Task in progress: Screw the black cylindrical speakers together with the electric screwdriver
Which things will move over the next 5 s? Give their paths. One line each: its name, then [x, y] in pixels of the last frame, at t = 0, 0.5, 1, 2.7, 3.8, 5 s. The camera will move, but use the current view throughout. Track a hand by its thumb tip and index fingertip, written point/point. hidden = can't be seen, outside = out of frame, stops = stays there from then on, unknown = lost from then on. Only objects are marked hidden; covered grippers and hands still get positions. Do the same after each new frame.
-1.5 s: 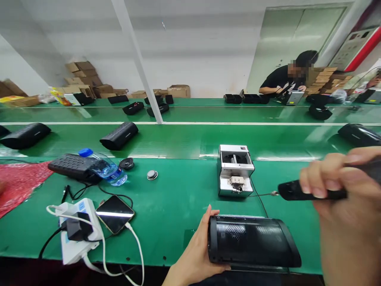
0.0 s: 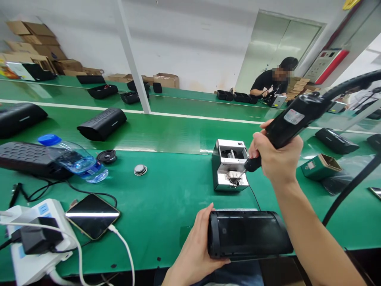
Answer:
black electric screwdriver: [284, 130] [291, 147] [283, 190] [302, 164] [292, 147] [297, 186]
left hand: [223, 262]/[213, 205] [227, 264]/[213, 205] stops
right hand: [253, 136]/[262, 130] [263, 145]/[274, 139] [269, 171]/[292, 150] [278, 148]/[299, 139] [263, 143]/[275, 141] [280, 174]/[301, 155]

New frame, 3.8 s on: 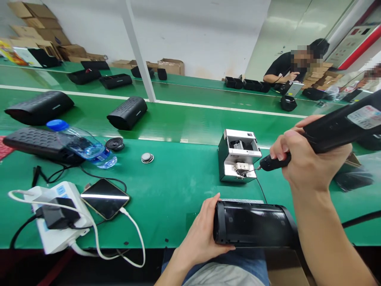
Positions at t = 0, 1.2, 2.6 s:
black electric screwdriver: [318, 137] [324, 182] hidden
right hand: [281, 133]/[296, 130] [302, 167]/[335, 146] unknown

